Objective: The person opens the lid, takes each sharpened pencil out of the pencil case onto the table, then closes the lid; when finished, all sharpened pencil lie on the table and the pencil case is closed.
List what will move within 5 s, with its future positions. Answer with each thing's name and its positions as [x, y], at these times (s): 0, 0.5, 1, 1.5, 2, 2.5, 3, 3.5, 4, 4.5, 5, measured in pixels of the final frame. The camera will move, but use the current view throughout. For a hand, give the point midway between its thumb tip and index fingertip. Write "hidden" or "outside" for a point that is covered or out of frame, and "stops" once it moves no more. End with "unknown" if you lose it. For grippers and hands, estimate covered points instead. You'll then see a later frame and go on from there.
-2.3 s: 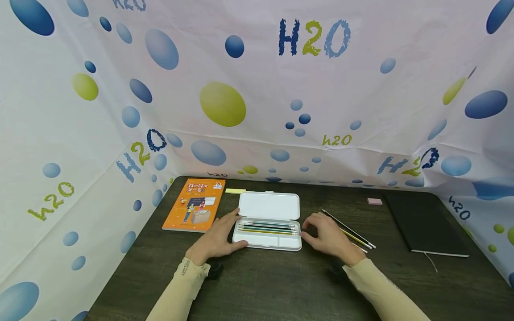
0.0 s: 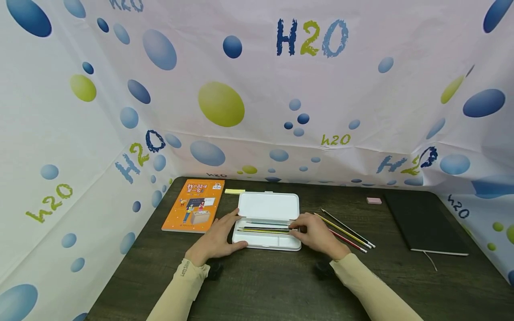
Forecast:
black striped pencil: [269, 229] [274, 227] [282, 228] [312, 226] [332, 226] [332, 234] [329, 234] [335, 235] stops
right hand: [288, 232] [294, 231] [304, 230] [336, 230] [360, 235] [356, 248] [352, 252] [351, 248] [328, 238] [299, 233] [288, 233]

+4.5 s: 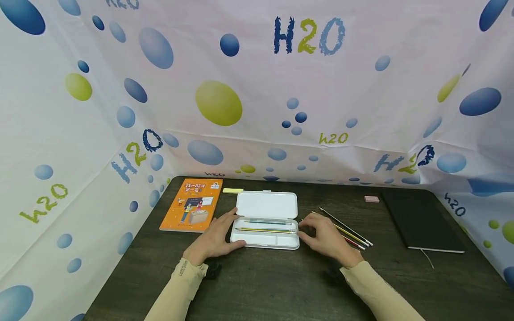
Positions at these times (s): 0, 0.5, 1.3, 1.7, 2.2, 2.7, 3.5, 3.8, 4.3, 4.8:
yellow pencil: [264, 230] [264, 230] [266, 231] [269, 230] [273, 230] [285, 230] [324, 225] [332, 229] [331, 238] [330, 239]
right hand: [297, 232] [287, 232] [286, 235] [287, 233] [291, 233] [302, 232] [344, 234] [355, 240] [353, 251] [351, 255]

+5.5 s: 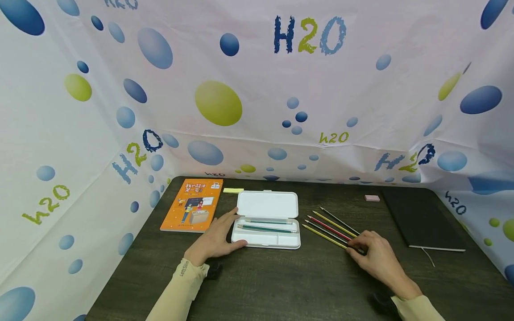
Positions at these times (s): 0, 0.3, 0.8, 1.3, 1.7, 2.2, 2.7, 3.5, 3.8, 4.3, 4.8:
green pencil: [267, 229] [267, 229] [267, 229] [267, 229] [267, 229] [268, 230] [270, 230] [275, 228] [280, 227] [300, 227] [329, 228]
right hand: [347, 250] [336, 244] [309, 229] [287, 233] [287, 235] [287, 234] [288, 235] [295, 229] [301, 229] [322, 231] [350, 236]

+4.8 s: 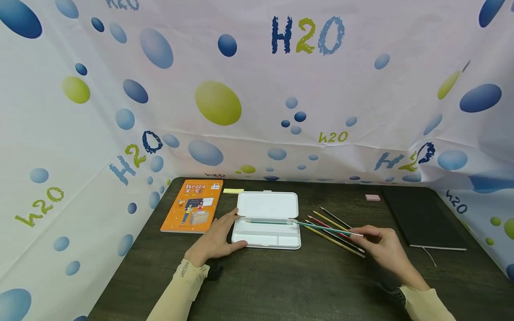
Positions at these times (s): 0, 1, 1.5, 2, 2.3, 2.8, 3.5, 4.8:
green pencil: [328, 228] [337, 247] [335, 246] [361, 261] stops
right hand: [350, 235] [359, 260] [357, 263] [353, 252] [335, 241] [305, 232] [285, 235] [290, 236]

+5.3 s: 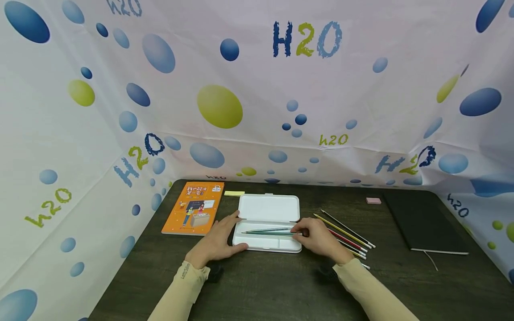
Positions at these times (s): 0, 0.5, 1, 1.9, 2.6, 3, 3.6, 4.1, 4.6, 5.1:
green pencil: [275, 233] [281, 233] [292, 235] [337, 251] [336, 256] [336, 256] [368, 271] stops
right hand: [291, 236] [299, 237] [313, 239] [365, 259] [360, 273] [360, 272] [340, 248] [301, 235] [284, 230] [283, 237]

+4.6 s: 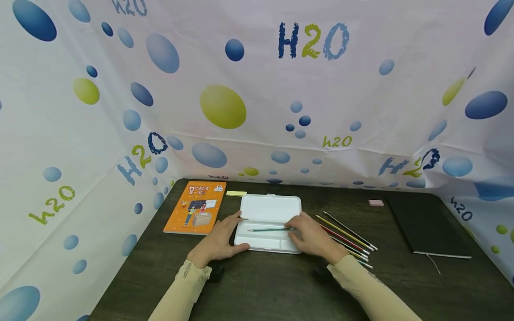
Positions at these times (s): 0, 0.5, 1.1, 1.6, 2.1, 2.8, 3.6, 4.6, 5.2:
short green pencil: [271, 230] [272, 234] [273, 237] [274, 236] [279, 234] [288, 235] [323, 245] [337, 262] [336, 261]
right hand: [286, 231] [285, 238] [288, 240] [289, 240] [290, 240] [299, 237] [337, 252] [352, 274] [352, 274]

